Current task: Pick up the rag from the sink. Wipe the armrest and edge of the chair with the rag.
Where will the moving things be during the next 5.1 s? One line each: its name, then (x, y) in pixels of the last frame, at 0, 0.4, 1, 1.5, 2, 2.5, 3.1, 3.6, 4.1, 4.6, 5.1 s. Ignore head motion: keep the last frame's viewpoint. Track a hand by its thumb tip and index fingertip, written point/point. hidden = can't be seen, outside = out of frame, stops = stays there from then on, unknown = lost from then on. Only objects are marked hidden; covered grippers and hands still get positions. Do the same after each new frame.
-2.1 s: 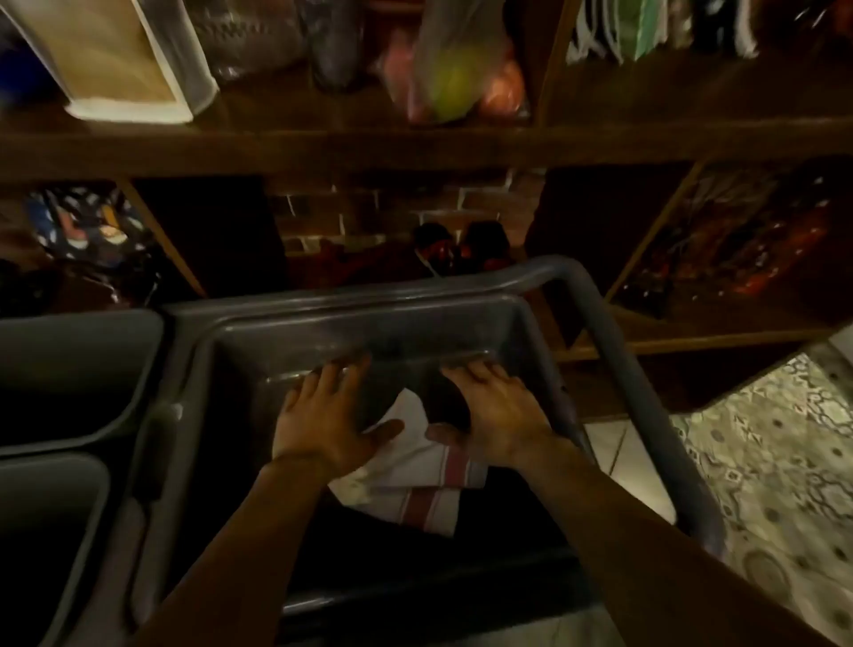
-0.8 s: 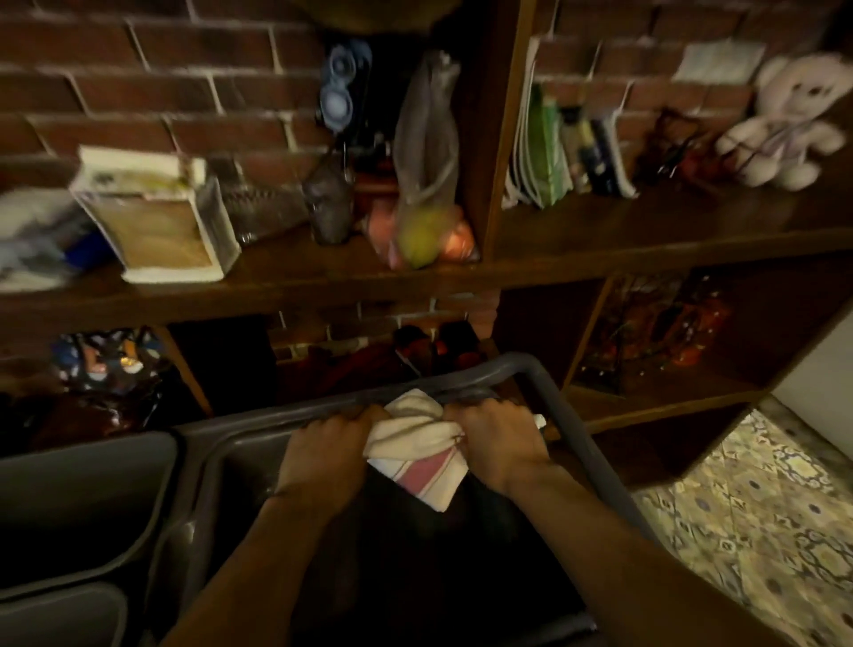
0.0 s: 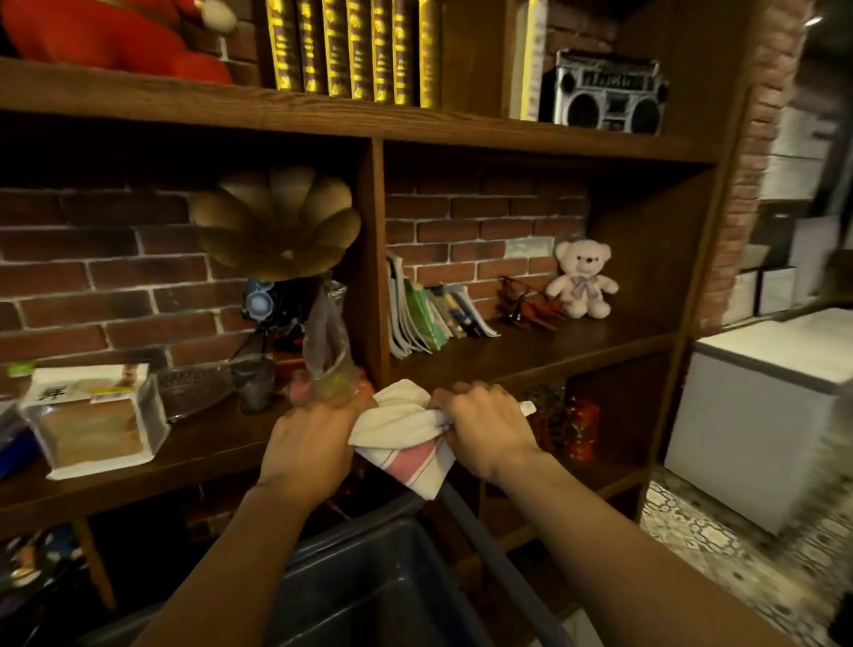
white rag with pink stripes: (404, 434) (546, 477) outside outside outside outside outside outside outside outside outside
left hand: (362, 430)/(379, 399) (495, 469)/(523, 437) (830, 584)/outside outside outside outside outside outside outside stops
right hand: (447, 431)/(430, 403) (588, 479)/(567, 443) outside outside outside outside outside outside outside outside outside

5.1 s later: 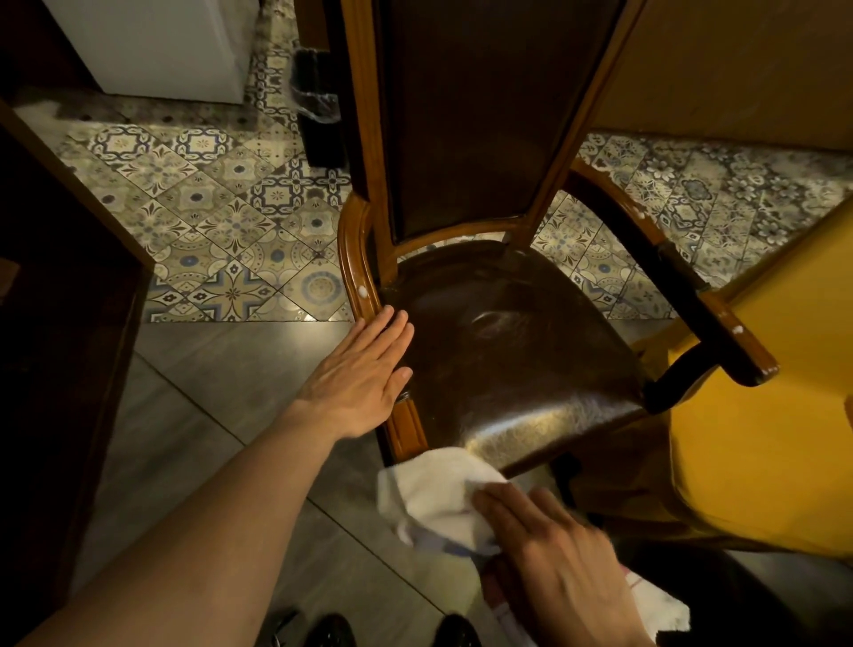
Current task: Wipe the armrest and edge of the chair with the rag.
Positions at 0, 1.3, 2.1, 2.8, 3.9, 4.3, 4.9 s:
white rag with pink stripes: (453, 507) (354, 284) (343, 237) (360, 286) (447, 244) (621, 131) outside
left hand: (407, 364)/(410, 318) (418, 360)/(401, 315) (413, 360)/(401, 316) (426, 359)/(397, 311) (422, 265)/(441, 217) (556, 162)/(607, 80) (816, 222)/outside
right hand: (489, 603)/(478, 520) (398, 305)/(350, 281) (385, 276)/(336, 227) (392, 305)/(351, 279) (454, 269)/(450, 197) (654, 178)/(660, 82) outside

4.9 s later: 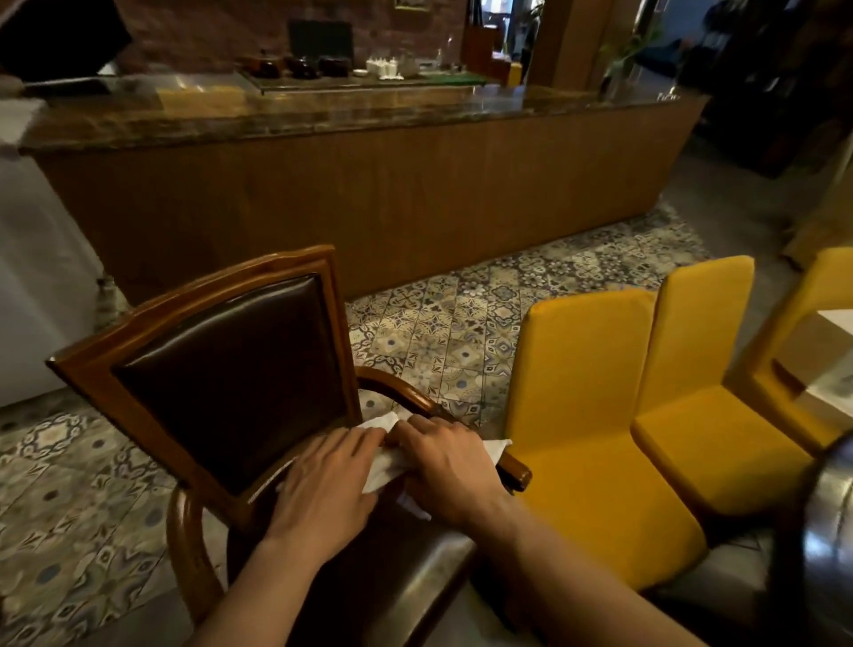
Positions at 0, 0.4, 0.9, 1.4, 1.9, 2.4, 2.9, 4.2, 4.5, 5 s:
white rag with pink stripes: (386, 456) (439, 421) (457, 409) (460, 420) (499, 434) (516, 453) (488, 446) (471, 432) (497, 452) (469, 418)
left hand: (382, 483)/(388, 429) (430, 458)/(434, 414) (438, 437)/(443, 404) (442, 442)/(440, 409) (475, 458)/(495, 416) (490, 483)/(513, 449) (462, 469)/(483, 439) (452, 454)/(465, 429) (478, 475)/(493, 450) (450, 440)/(466, 409)
right hand: (404, 477)/(394, 436) (449, 428)/(444, 402) (469, 415)/(480, 387) (481, 463)/(519, 429) (486, 482)/(509, 447) (493, 486)/(498, 468) (488, 484)/(514, 441) (486, 485)/(519, 441) (485, 484)/(511, 445) (482, 478)/(517, 442)

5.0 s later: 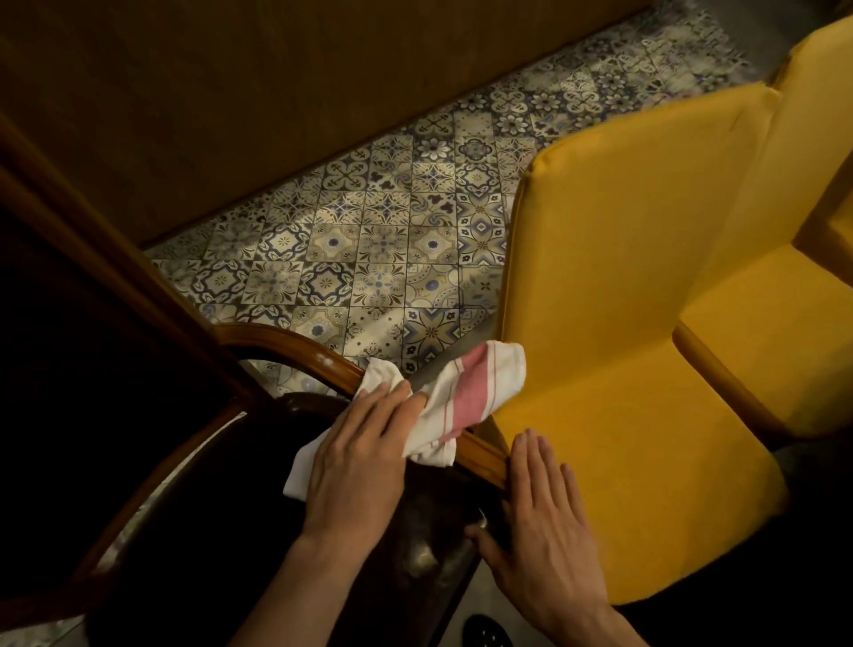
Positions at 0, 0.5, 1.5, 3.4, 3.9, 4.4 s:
white rag with pink stripes: (426, 411) (384, 383) (339, 358) (302, 331) (372, 373) (452, 453)
left hand: (394, 462)/(418, 397) (342, 410)/(373, 355) (315, 385)/(324, 333) (295, 371)/(277, 317) (346, 406)/(354, 345) (411, 463)/(447, 407)

